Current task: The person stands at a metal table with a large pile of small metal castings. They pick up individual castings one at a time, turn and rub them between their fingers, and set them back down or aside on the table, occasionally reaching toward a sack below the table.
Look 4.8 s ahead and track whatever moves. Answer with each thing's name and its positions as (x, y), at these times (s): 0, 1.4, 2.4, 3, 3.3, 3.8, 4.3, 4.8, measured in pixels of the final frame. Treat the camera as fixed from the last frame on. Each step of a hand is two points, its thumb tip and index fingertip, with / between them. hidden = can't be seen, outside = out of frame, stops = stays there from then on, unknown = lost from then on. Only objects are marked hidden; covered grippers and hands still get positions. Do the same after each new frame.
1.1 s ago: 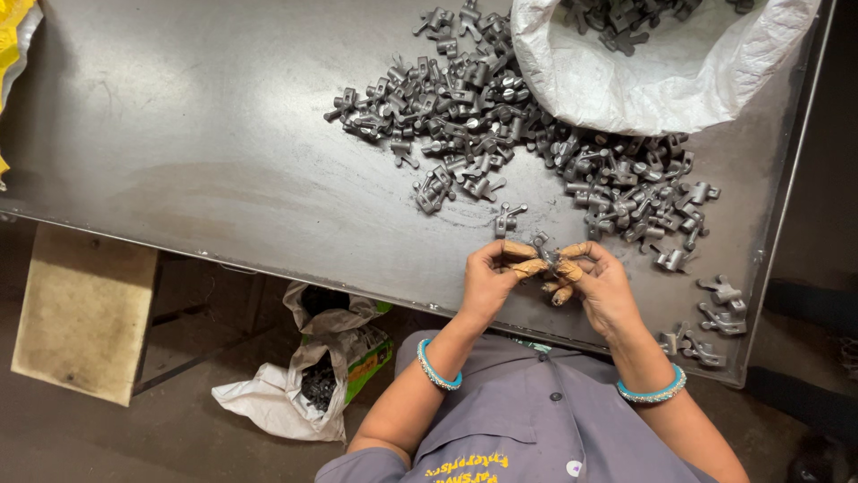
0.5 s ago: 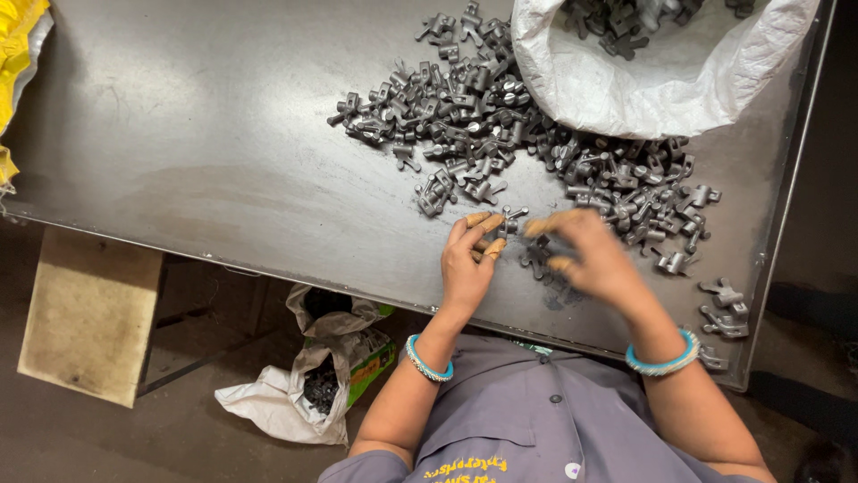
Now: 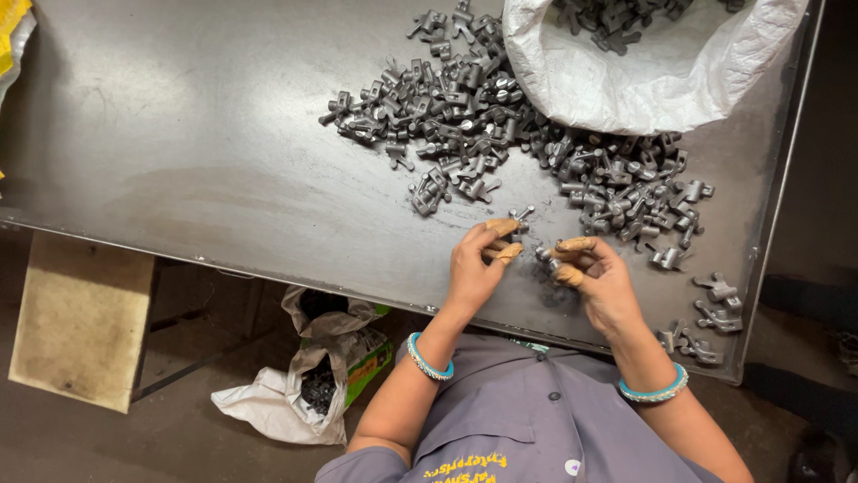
small metal casting: (516, 225) (537, 247) (588, 152) hidden hidden hidden hidden hidden
small bunch of metal castings: (429, 192) (478, 198) (506, 203) (506, 203) (506, 203) (506, 203) (503, 201) (487, 207)
small metal casting: hidden hidden (510, 230) (529, 240) (546, 249) (531, 250) hidden hidden
left hand: (508, 250)/(511, 226) (486, 244)/(476, 187) (482, 235)/(478, 215) (487, 241)/(480, 214) (520, 261)/(524, 235) (510, 257)/(514, 242) (500, 239)/(490, 184) (491, 240)/(491, 169)
right hand: (561, 267)/(566, 249) (537, 266)/(556, 237) (571, 215)/(581, 188) (544, 248)/(530, 227) (562, 251)/(570, 235) (550, 253)/(553, 244) (521, 210)/(529, 172) (527, 248)/(530, 227)

